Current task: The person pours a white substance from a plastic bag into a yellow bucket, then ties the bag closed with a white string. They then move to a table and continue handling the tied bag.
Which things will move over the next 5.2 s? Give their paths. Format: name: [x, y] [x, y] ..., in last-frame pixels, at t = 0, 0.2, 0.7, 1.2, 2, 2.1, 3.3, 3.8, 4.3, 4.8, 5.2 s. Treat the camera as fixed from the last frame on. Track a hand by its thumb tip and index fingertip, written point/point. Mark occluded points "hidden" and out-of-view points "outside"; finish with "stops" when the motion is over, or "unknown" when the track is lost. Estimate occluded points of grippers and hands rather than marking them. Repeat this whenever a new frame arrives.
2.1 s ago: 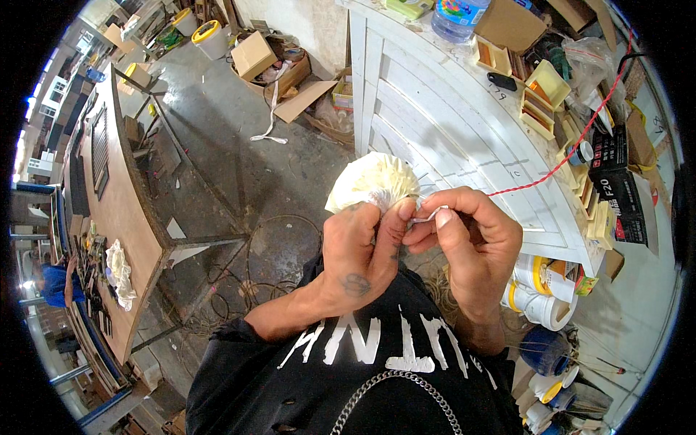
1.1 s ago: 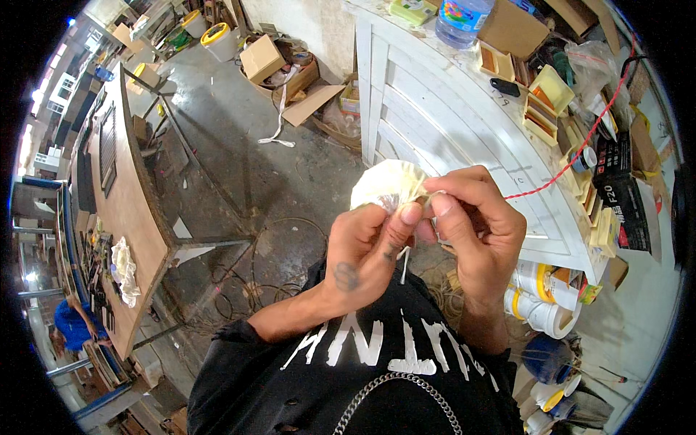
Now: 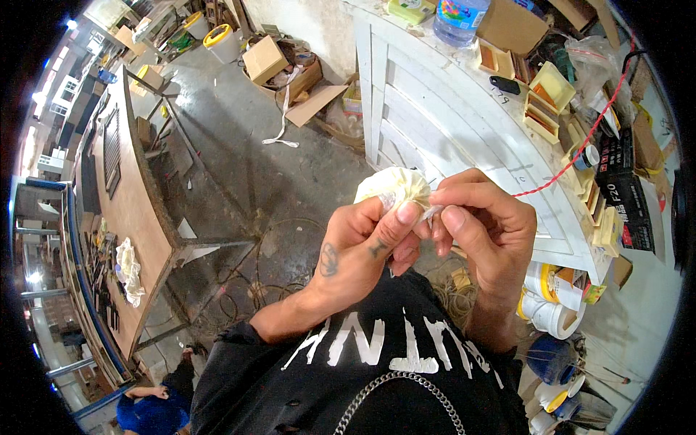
small plastic bag of cream-white glue: [396, 189] [394, 188] [393, 183] [394, 179] [382, 180] [382, 181] [365, 195] [366, 190] [352, 178] [370, 181] [367, 177]
thin white string: [431, 212] [431, 213] [429, 207] [427, 200] [408, 197] [407, 198] [407, 208] [412, 205] [413, 216] [416, 200] [409, 207]
right hand: [451, 211]/[439, 195] [447, 210]/[438, 198] [441, 207]/[432, 195] [435, 206]/[435, 195] [418, 203]/[422, 192] [418, 203]/[423, 193] [410, 222]/[417, 211] [417, 215]/[425, 209] [428, 209]/[427, 204] [430, 209]/[431, 202] [422, 206]/[426, 201]

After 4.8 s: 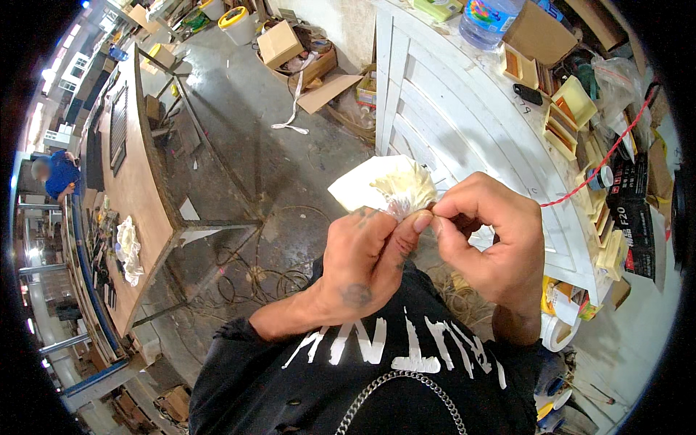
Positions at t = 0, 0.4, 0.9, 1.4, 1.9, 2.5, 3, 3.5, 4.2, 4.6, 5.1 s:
small plastic bag of cream-white glue: [384, 184] [382, 179] [377, 172] [373, 173] [362, 150] [292, 101] [394, 124] [381, 145] [252, 174] [139, 177] [108, 187]
thin white string: [431, 209] [423, 216] [424, 210] [417, 224] [437, 222] [341, 151] [393, 175] hidden [339, 178] [136, 155] [110, 177]
left hand: [423, 222]/[397, 246] [413, 214]/[401, 230] [403, 197]/[395, 221] [404, 196]/[393, 224] [369, 148]/[372, 170] [303, 92]/[304, 117] [366, 102]/[367, 127] [348, 122]/[353, 149] [238, 174]/[259, 178] [136, 176]/[143, 177] [98, 191]/[102, 189]
right hand: [445, 220]/[447, 213] [436, 215]/[442, 211] [444, 210]/[442, 203] [427, 216]/[428, 195] [502, 231]/[516, 218] [618, 376]/[622, 367] [397, 218]/[393, 210] unknown

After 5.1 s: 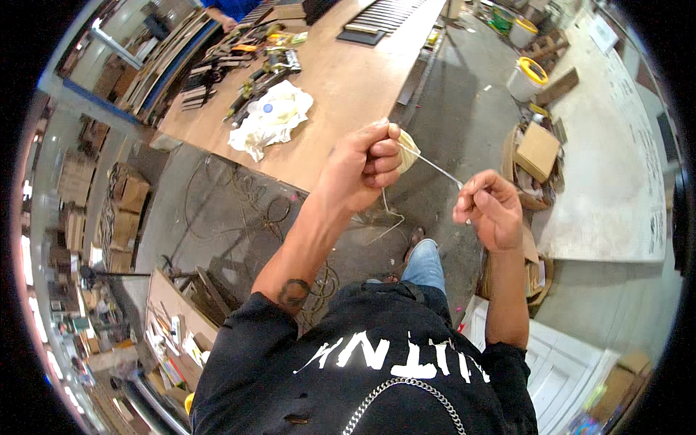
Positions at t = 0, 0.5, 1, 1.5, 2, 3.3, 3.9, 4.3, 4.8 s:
small plastic bag of cream-white glue: [405, 151] [372, 20] [328, 9] [293, 31] [283, 20] [317, 107] [316, 90] [321, 77] [322, 81]
thin white string: [432, 164] [379, 63] [351, 31] [321, 44] [318, 26] hidden [312, 65] [314, 56] [322, 77]
left hand: [384, 120]/[394, 134] [348, 9]/[358, 15] [306, 0]/[313, 4] [274, 17]/[280, 24] [264, 15]/[273, 21] [316, 98]/[327, 95] [325, 86]/[333, 90] [325, 79]/[334, 86] [324, 79]/[334, 87]
right hand: [480, 185]/[469, 186] [386, 78]/[371, 73] [375, 44]/[373, 52] [341, 51]/[344, 59] [339, 30]/[345, 36] [298, 40]/[299, 37] [299, 44]/[298, 43] [310, 38]/[304, 43] [331, 67]/[322, 67]

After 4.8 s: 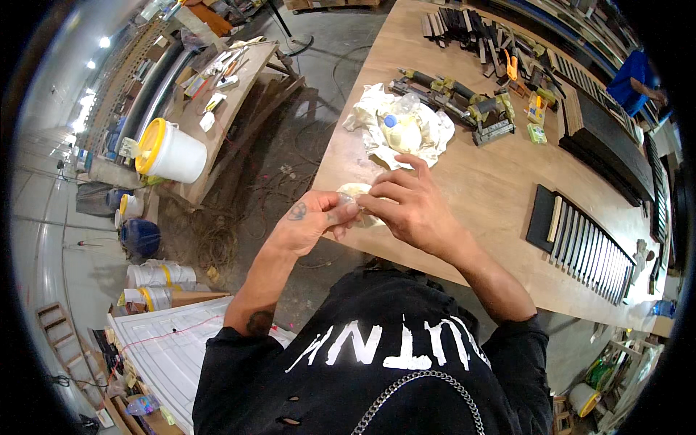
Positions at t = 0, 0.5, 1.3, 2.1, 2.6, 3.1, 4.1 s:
small plastic bag of cream-white glue: [359, 202] [357, 196] [354, 186] [393, 208] [443, 224] [473, 141] [492, 149]
thin white string: [358, 202] [368, 200] [385, 182] [408, 173] [432, 181] [426, 140] [442, 186]
left hand: [356, 205]/[357, 218] [345, 196]/[348, 205] [337, 176]/[335, 190] [379, 202]/[371, 220] [382, 236]/[400, 212] [455, 102]/[421, 94] [449, 149]/[469, 128]
right hand: [382, 211]/[366, 201] [390, 197]/[387, 202] [414, 185]/[418, 192] [443, 158]/[438, 154] [434, 149]/[431, 147] [399, 176]/[379, 185] [439, 221]/[416, 226]

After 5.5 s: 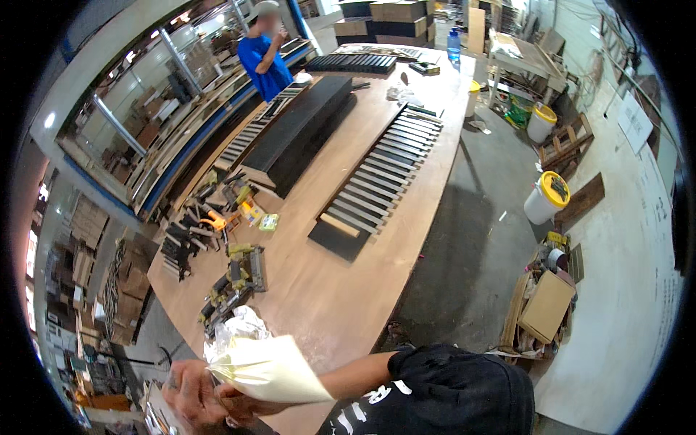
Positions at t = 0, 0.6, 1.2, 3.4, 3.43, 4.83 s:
small plastic bag of cream-white glue: [270, 370] [303, 396] [266, 369] [302, 358] stops
thin white string: hidden [239, 379] [269, 368] hidden hidden hidden
left hand: [212, 380]/[210, 376] [235, 406]/[239, 388] [257, 363]/[261, 364] [311, 356]/[312, 353] [309, 358]/[310, 356] [318, 352]/[319, 351]
right hand: [232, 399]/[236, 410] [234, 370]/[234, 376] [277, 369]/[277, 374] [324, 350]/[322, 346] [319, 354]/[315, 350] [327, 352]/[321, 348]

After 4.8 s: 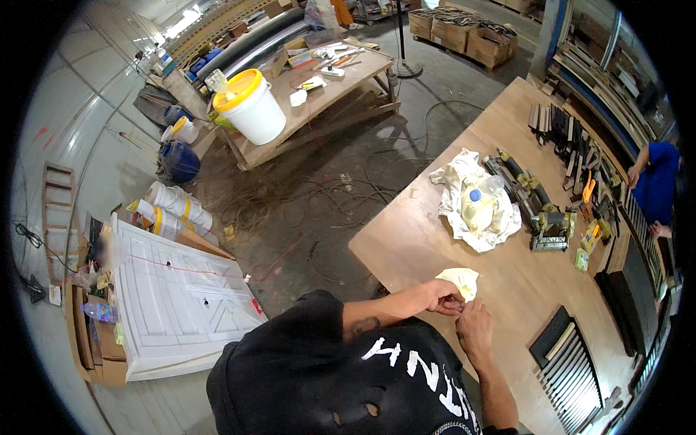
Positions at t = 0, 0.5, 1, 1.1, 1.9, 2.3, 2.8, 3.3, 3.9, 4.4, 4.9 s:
small plastic bag of cream-white glue: [459, 283] [460, 282] [460, 280] [460, 280] [464, 279] [466, 279] [463, 274] [462, 263] [462, 273] stops
thin white string: hidden [460, 306] [461, 303] [461, 303] [470, 298] [468, 286] [466, 271] [458, 268] hidden hidden hidden
left hand: [462, 299]/[462, 299] [461, 299]/[460, 300] [460, 297]/[459, 300] [459, 298]/[459, 301] [459, 292]/[458, 294] [458, 285]/[450, 290] [471, 263]/[456, 269] [453, 272]/[454, 266] [464, 262]/[465, 258] [465, 276]/[461, 273] [452, 278]/[453, 275]
right hand: [465, 316]/[470, 311] [461, 316]/[470, 311] [462, 314]/[471, 309] [463, 313]/[472, 308] [477, 297]/[473, 292] [466, 293]/[468, 290] [469, 278]/[465, 281] [467, 265]/[461, 266] [458, 278]/[453, 279] [462, 277]/[457, 279] [462, 279]/[458, 283]

